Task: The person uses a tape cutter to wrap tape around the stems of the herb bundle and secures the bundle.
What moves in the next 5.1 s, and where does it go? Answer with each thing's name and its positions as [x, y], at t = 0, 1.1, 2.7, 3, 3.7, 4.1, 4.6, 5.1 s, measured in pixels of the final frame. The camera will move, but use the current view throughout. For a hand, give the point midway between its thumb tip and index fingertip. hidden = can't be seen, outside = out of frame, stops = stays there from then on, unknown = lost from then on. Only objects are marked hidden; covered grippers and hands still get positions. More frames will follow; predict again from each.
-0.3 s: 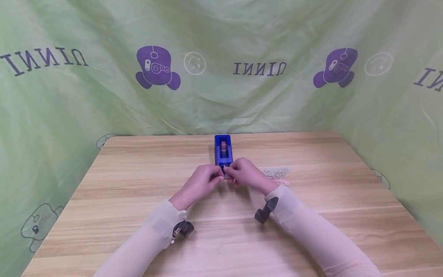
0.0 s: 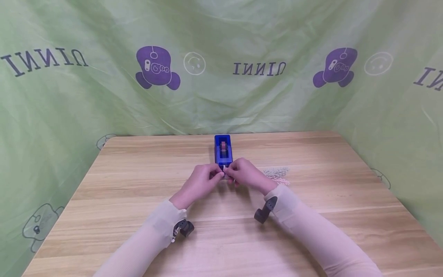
left hand: [222, 177] [220, 165] [220, 165] [220, 166] [219, 165] [221, 180] stops

